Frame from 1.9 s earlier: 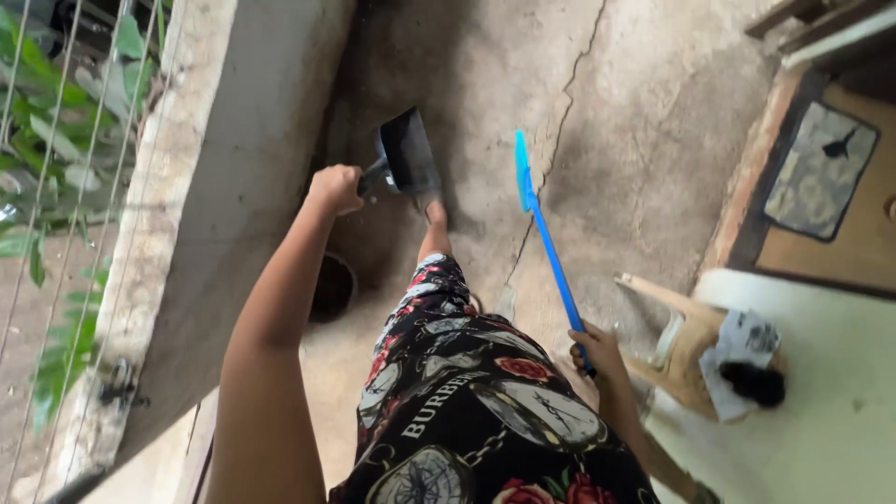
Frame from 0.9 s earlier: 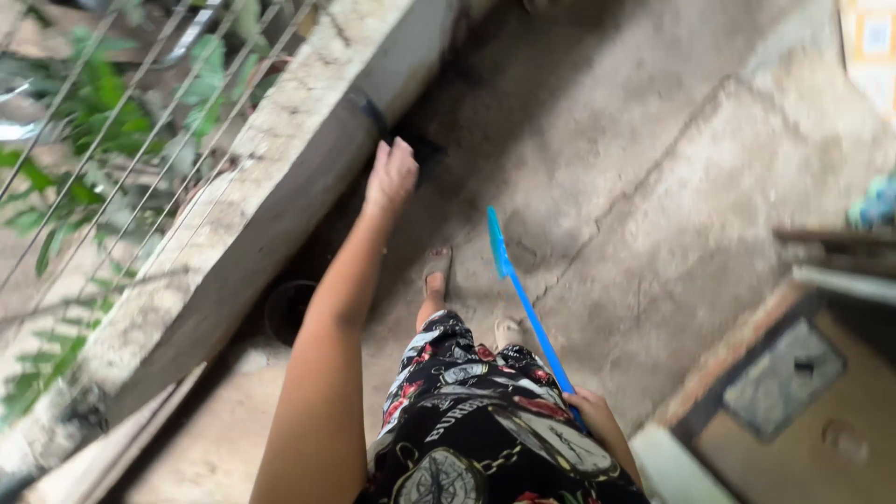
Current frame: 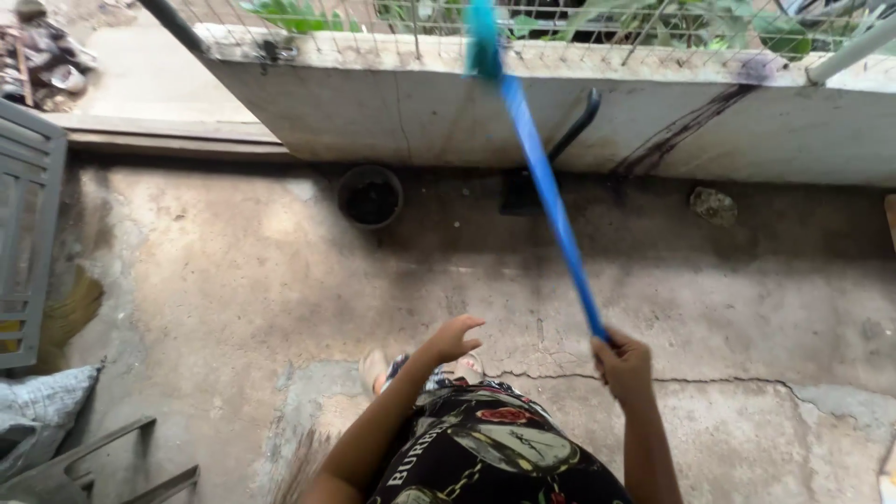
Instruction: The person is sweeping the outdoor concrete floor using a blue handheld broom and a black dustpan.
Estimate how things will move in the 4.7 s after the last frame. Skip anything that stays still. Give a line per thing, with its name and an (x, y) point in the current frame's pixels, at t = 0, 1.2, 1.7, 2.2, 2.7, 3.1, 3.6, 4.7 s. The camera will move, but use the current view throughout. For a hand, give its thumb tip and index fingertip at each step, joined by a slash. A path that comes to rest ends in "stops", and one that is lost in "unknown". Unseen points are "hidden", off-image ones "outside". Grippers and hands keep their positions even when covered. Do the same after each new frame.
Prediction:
blue plastic broom with turquoise bristles: (545, 182) (435, 210) (433, 214) (437, 116) (436, 195) (433, 115) (380, 147) (19, 195)
left hand: (480, 345)/(485, 323) (389, 378)/(398, 357) (444, 349)/(445, 316) (458, 314)/(452, 260) (471, 336)/(468, 325) (469, 314)/(459, 269) (436, 307)/(433, 282) (192, 325)/(188, 301)
right hand: (593, 347)/(588, 332) (458, 363)/(462, 341) (457, 347)/(454, 346) (448, 333)/(457, 305) (464, 353)/(457, 353) (462, 337)/(468, 312) (421, 333)/(421, 314) (194, 349)/(191, 328)

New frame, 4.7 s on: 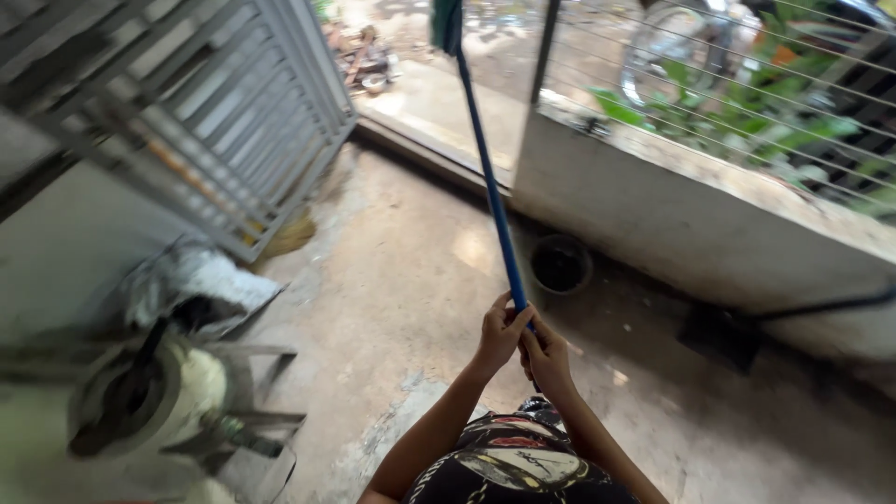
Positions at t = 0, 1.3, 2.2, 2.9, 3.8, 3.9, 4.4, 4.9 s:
blue plastic broom with turquoise bristles: (484, 161) (323, 99) (266, 141) (311, 59) (376, 154) (389, 184) (342, 303) (313, 423)
left hand: (529, 310)/(522, 288) (361, 296)/(361, 298) (351, 279)/(350, 283) (364, 282)/(364, 284) (363, 282)/(363, 287) (366, 282)/(365, 287) (383, 272)/(352, 262) (324, 400)/(307, 405)
right hand: (525, 330)/(520, 311) (364, 151)/(357, 140) (340, 156)/(335, 155) (369, 105)/(357, 98) (408, 172)/(406, 168) (420, 192)/(423, 196) (384, 266)/(375, 275) (316, 378)/(320, 389)

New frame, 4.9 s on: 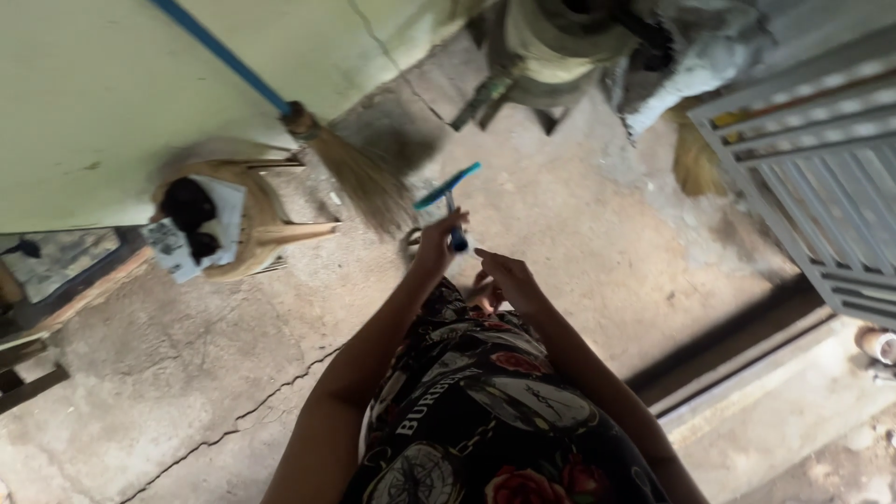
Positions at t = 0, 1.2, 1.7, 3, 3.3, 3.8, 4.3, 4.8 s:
blue plastic broom with turquoise bristles: (452, 210) (370, 62) (359, 69) (356, 55) stops
printed paper leaflet: (171, 249) (171, 249) (171, 249) (171, 249) (171, 249) (171, 249) (85, 253) (347, 157)
left hand: (467, 236)/(469, 220) (353, 32)/(350, 25) (348, 40)/(307, 23) (330, 243)/(326, 239) (239, 280)/(245, 276) (220, 274)/(217, 286) (147, 266)/(142, 266) (340, 207)/(338, 203)
right hand: (487, 261)/(476, 251) (449, 251)/(457, 241) (452, 246)/(462, 236) (435, 163)/(427, 145) (370, 209)/(363, 193) (347, 264)/(345, 247) (337, 267)/(334, 250) (486, 246)/(483, 223)

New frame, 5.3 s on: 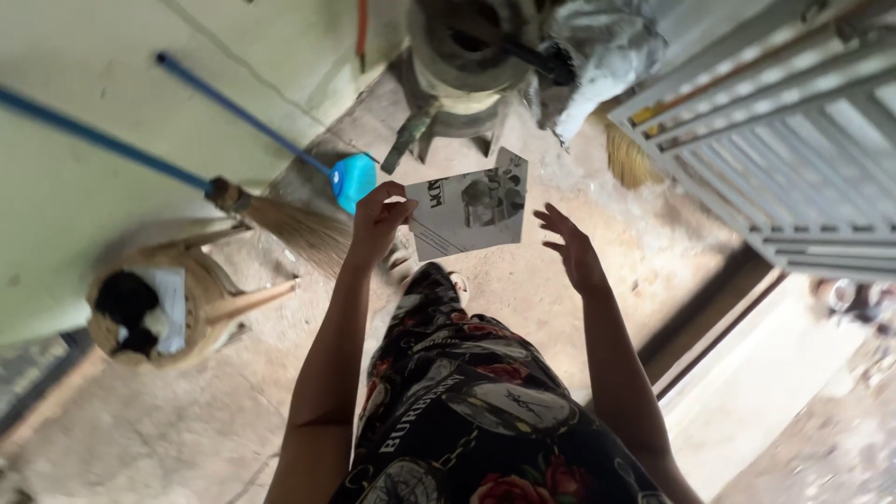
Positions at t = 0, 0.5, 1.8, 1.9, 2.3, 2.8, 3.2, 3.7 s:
printed paper leaflet: (466, 210) (487, 158) (504, 84) (506, 84) (517, 88) (467, 103) (405, 127) (445, 158)
machete with black handle: (501, 42) (501, 42) (501, 42) (501, 42) (501, 42) (501, 42) (479, 21) (473, 14)
left hand: (412, 203)/(409, 202) (441, 149)/(435, 145) (460, 100)/(461, 102) (465, 101)/(468, 103) (477, 107)/(472, 111) (451, 117)/(439, 117) (396, 140)/(384, 140) (444, 169)/(435, 179)
right hand: (570, 224)/(547, 205) (574, 160)/(527, 156) (528, 104)/(521, 106) (524, 104)/(517, 107) (523, 114)/(515, 115) (523, 152)/(518, 137) (546, 91)/(556, 53) (526, 73)/(534, 58)

